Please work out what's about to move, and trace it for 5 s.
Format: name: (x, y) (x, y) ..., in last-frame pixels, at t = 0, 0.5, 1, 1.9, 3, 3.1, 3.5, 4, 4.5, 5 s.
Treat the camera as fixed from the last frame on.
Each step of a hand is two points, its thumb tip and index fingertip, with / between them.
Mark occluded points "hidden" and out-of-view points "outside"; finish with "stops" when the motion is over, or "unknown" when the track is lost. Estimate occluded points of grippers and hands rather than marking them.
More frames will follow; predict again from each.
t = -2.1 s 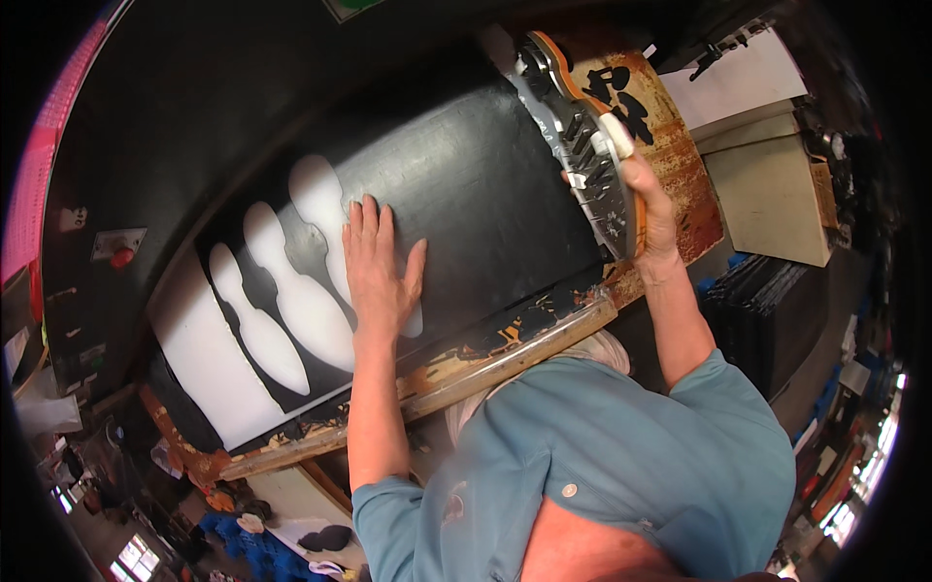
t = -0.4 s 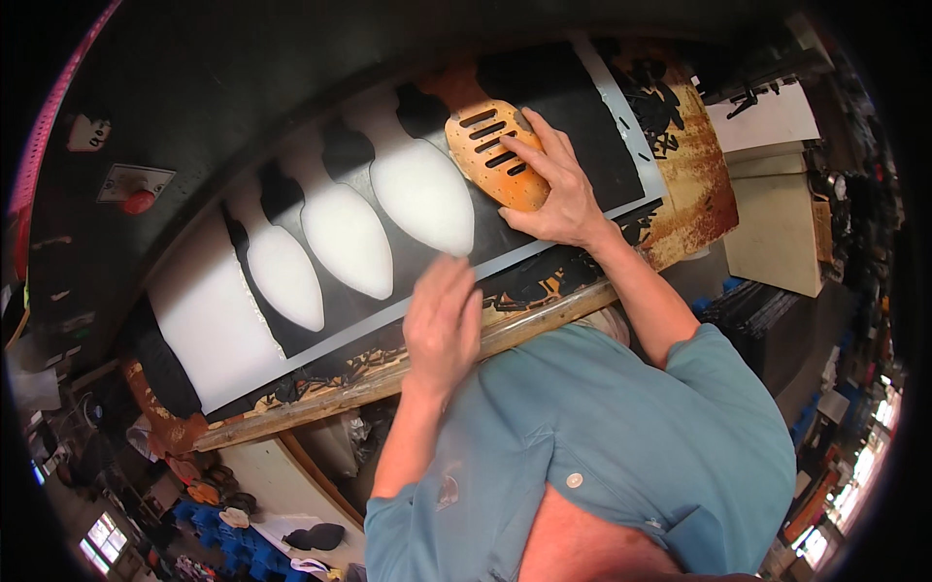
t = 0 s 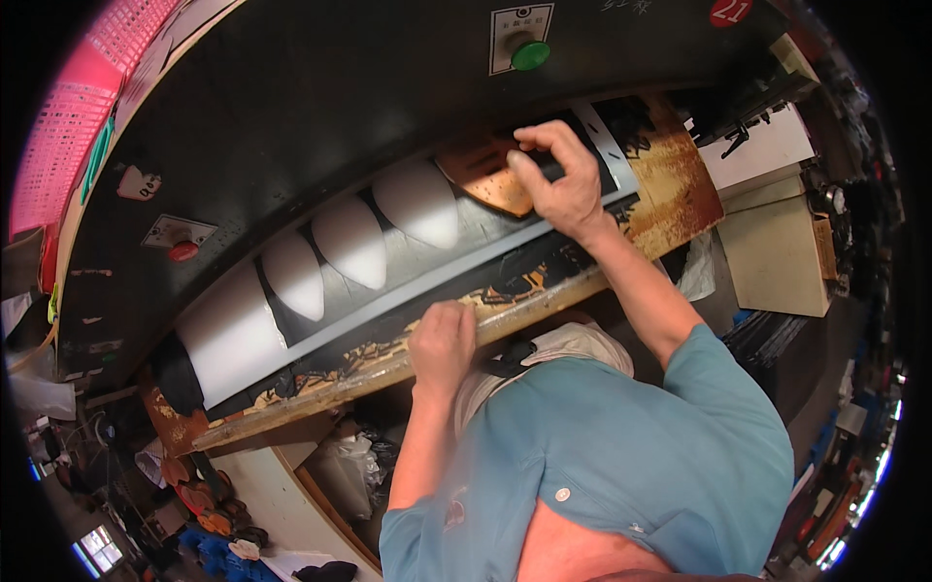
orange sole-shaped cutting die: (481, 164) (481, 164) (481, 164) (481, 164) (560, 119) (559, 121) (530, 149) (551, 132) (573, 127) (572, 122)
worn wooden sliding press table: (466, 323) (471, 298) (469, 289) (471, 344) (471, 373) stops
white plastic cutting board: (364, 244) (392, 266) (394, 252) (376, 242) stops
black slotted rubber sole: hidden hidden hidden hidden (562, 163) (562, 165) (527, 188) (418, 229) (234, 290) (178, 368)
left hand: (465, 306)/(462, 310) (469, 292)/(457, 306) (473, 287)/(455, 308) (484, 312)/(471, 327) (497, 185)/(459, 145) (542, 210)/(495, 153) (506, 222)/(495, 196) (384, 252)/(377, 236) (210, 317)/(201, 318) (368, 223)/(332, 197)
right hand: (511, 158)/(518, 132) (568, 245)/(572, 249) (557, 244)/(562, 245) (578, 129)/(589, 109) (579, 147)/(554, 126) (576, 150)/(555, 127) (552, 171)/(528, 150) (552, 189)/(561, 138) (582, 180)/(581, 129) (579, 182)/(584, 129)

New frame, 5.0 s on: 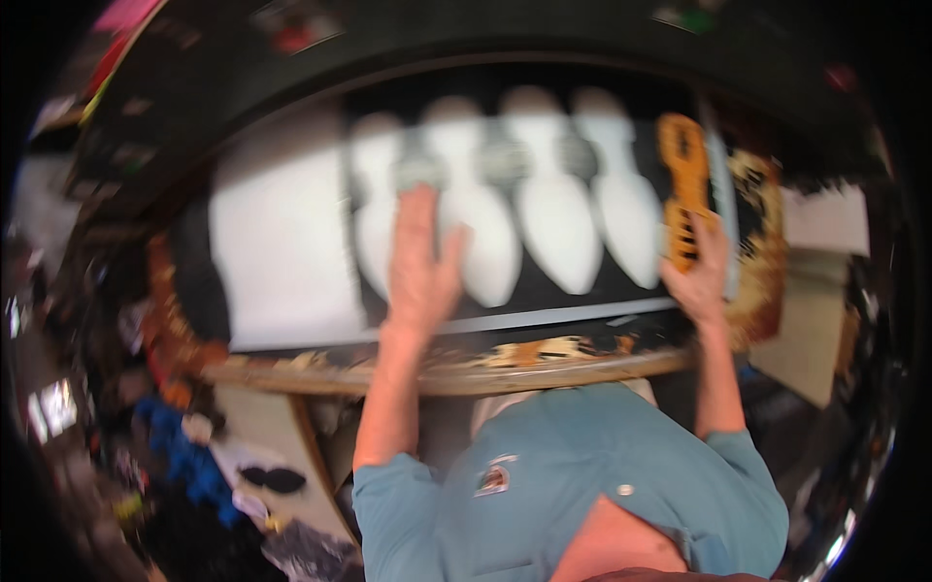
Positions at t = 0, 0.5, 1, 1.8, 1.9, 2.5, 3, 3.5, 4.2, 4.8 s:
orange sole-shaped cutting die: (686, 196) (678, 179) (662, 171) (614, 159) (614, 159) (614, 159) (614, 159) (614, 159) (591, 200) (737, 251)
worn wooden sliding press table: (481, 364) (481, 364) (481, 364) (508, 310) (504, 293) (534, 262) (531, 267) (489, 320) (452, 369) (452, 369)
white plastic cutting board: (459, 218) (459, 218) (459, 218) (445, 220) (441, 221) (480, 222) (476, 217) (422, 222) (401, 234) (401, 234)
left hand: (460, 236)/(428, 195) (575, 283)/(573, 226) (578, 278)/(579, 228) (562, 346)/(558, 353) (560, 342)/(553, 350) (583, 332)/(569, 338) (582, 336)/(566, 341) (499, 350)/(492, 352) (526, 232)/(524, 205) (515, 232)/(515, 205)
right hand: (668, 260)/(695, 213) (667, 252)/(693, 199) (648, 240)/(684, 185) (697, 230)/(711, 210) (723, 234)/(724, 229) (692, 311)/(693, 316) (688, 316)/(689, 318) (613, 309)/(615, 308) (551, 276)/(574, 222) (753, 326)/(710, 232)

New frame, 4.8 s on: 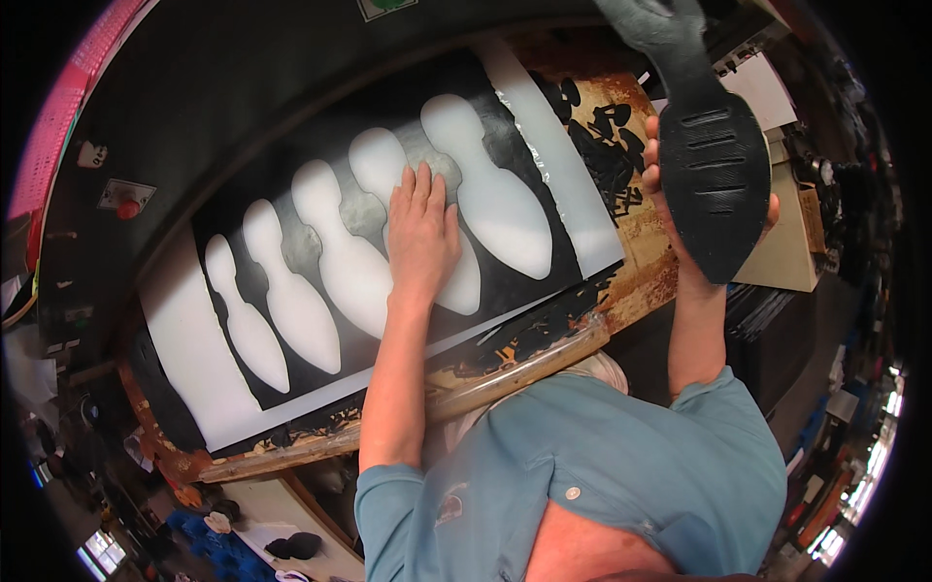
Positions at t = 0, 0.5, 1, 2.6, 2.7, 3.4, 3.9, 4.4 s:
orange sole-shaped cutting die: (702, 145) (588, 151) (546, 170) (538, 193) (536, 191) (550, 169) (552, 164) (537, 177)
black slotted rubber sole: (706, 145) (570, 164) hidden (368, 266) (369, 266) (171, 375) (166, 395) (166, 395)
left hand: (447, 208)/(436, 177) (449, 209)/(438, 178) (447, 208)/(438, 178) (336, 336)/(340, 316) (337, 337)/(337, 317) (180, 411)/(172, 412) (334, 304)/(284, 270) (467, 306)/(453, 301)
right hand: (779, 203)/(681, 114) (608, 177)/(584, 145) (591, 157)/(584, 141) (548, 242)/(545, 182) (538, 248)/(546, 183) (561, 231)/(561, 176) (565, 225)/(567, 172) (543, 235)/(550, 173)

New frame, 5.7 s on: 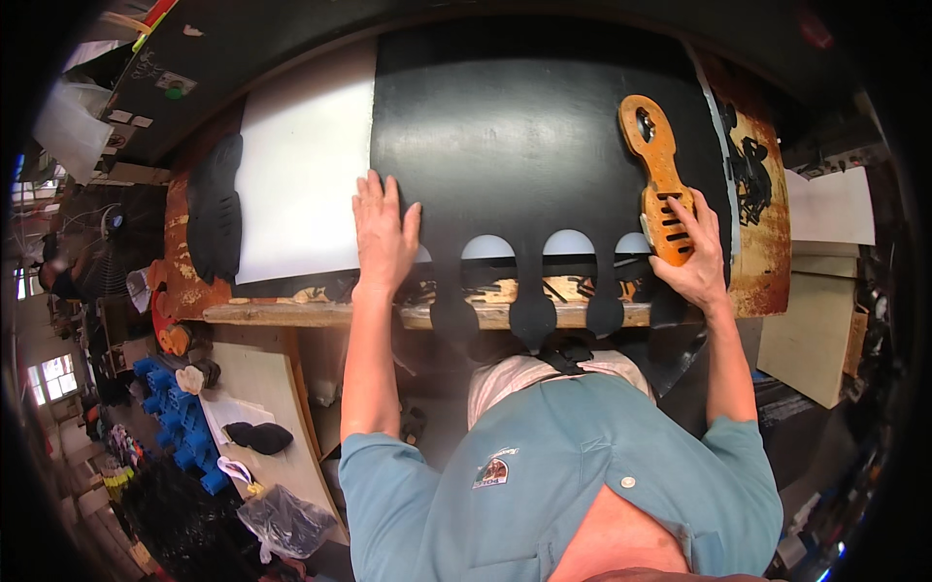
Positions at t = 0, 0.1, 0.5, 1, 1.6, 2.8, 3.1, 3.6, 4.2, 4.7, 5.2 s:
orange sole-shaped cutting die: (661, 182) (664, 182) (491, 141) (452, 136) (436, 153) (436, 153) (436, 153) (444, 140) (469, 127) (505, 125) (543, 141)
large black rubber sheet: (546, 167) (540, 171) (575, 176) (575, 176) (575, 176) (575, 176) (575, 176) (575, 176) (575, 176) (593, 147) (564, 167)
worn wooden sliding press table: (495, 306) (495, 306) (495, 306) (495, 306) (455, 296) (455, 276) (446, 289) (400, 297) stops
white plastic cutting board: (364, 167) (364, 167) (364, 167) (364, 167) (371, 183) (380, 217) (390, 211) (400, 167) stops
left hand: (417, 207)/(399, 180) (412, 210)/(393, 180) (407, 221)/(394, 180) (406, 220)/(378, 176) (458, 288)/(450, 284) (461, 262)/(450, 261) (464, 268)/(453, 266) (412, 237)/(403, 219) (411, 214)/(406, 183) (415, 149)/(407, 138) (388, 153)/(394, 142)
right hand: (660, 258)/(671, 200) (655, 256)/(669, 198) (469, 215)/(478, 150) (400, 194)/(418, 145) (525, 175)/(526, 162) (615, 258)/(618, 259) (625, 255)/(628, 254) (423, 198)/(451, 126) (444, 169)/(458, 112) (512, 156)/(501, 114) (519, 177)/(541, 124)

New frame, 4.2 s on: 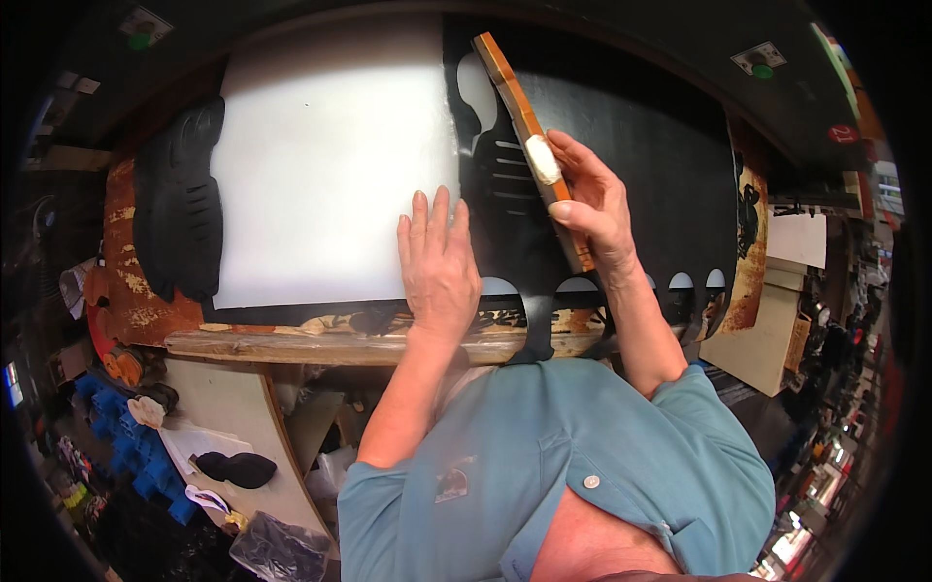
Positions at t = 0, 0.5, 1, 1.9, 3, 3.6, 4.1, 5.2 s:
orange sole-shaped cutting die: (533, 148) (574, 156) (605, 180) (615, 177) (615, 177) (615, 177) (615, 177) (573, 150)
large black rubber sheet: (612, 175) (620, 175) (597, 193) (585, 200) stops
black slotted rubber sole: (502, 172) (502, 172) (502, 172) (651, 224) (523, 255) (508, 287) (206, 194) (177, 218)
small black rubber offcut: hidden hidden hidden hidden (526, 198) (613, 183) hidden hidden
left hand: (459, 236)/(460, 201) (479, 163)/(462, 145) (452, 164)/(454, 150) (459, 167)/(444, 145) (505, 309)/(517, 250) (481, 298)/(486, 271) (186, 158)/(173, 150) (523, 217)/(511, 174)
right hand: (550, 209)/(544, 137) (617, 210)/(580, 148) (592, 218)/(616, 168) (643, 254)/(639, 227) (548, 257)/(554, 189) (616, 191)/(599, 208) (714, 176)/(726, 172) (552, 230)/(577, 168)

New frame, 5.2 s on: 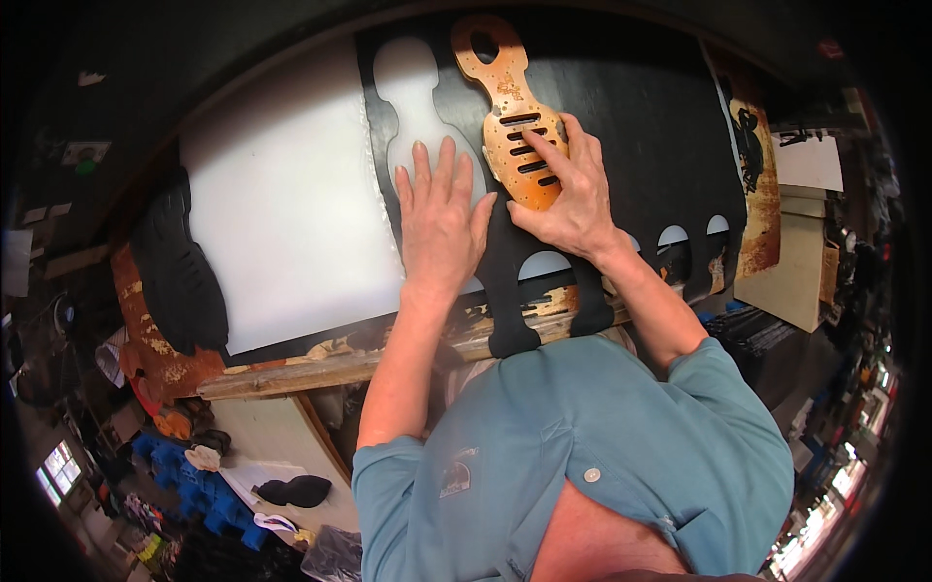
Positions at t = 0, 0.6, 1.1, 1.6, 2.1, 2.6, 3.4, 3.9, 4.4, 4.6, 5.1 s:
orange sole-shaped cutting die: (514, 116) (515, 138) (536, 180) (536, 180) (536, 180) (536, 180) (536, 180) (538, 238) (604, 319) (607, 320) (614, 322)
worn wooden sliding press table: (473, 335) (481, 319) (510, 303) (555, 268) (685, 385) (545, 278) (508, 294) (509, 438) stops
white plastic cutting board: (400, 189) (433, 192) (444, 225) (480, 252) (648, 398) (464, 264) (455, 287) (476, 391) stops
black slotted rubber sole: hidden hidden hidden hidden hidden hidden hidden hidden (588, 323) (595, 333) (491, 328)
left hand: (488, 199)/(462, 159) (517, 309)/(516, 311) (522, 300)/(518, 304) unknown
right hand: (522, 204)/(530, 132) (513, 211)/(542, 136) (751, 141)/(747, 137) (635, 197)/(639, 192) (740, 187)/(735, 186) (659, 195)/(662, 205) (655, 223)/(654, 230) (543, 306)/(569, 239) (619, 383)/(615, 310) (621, 384)/(612, 315) (640, 379)/(617, 308)

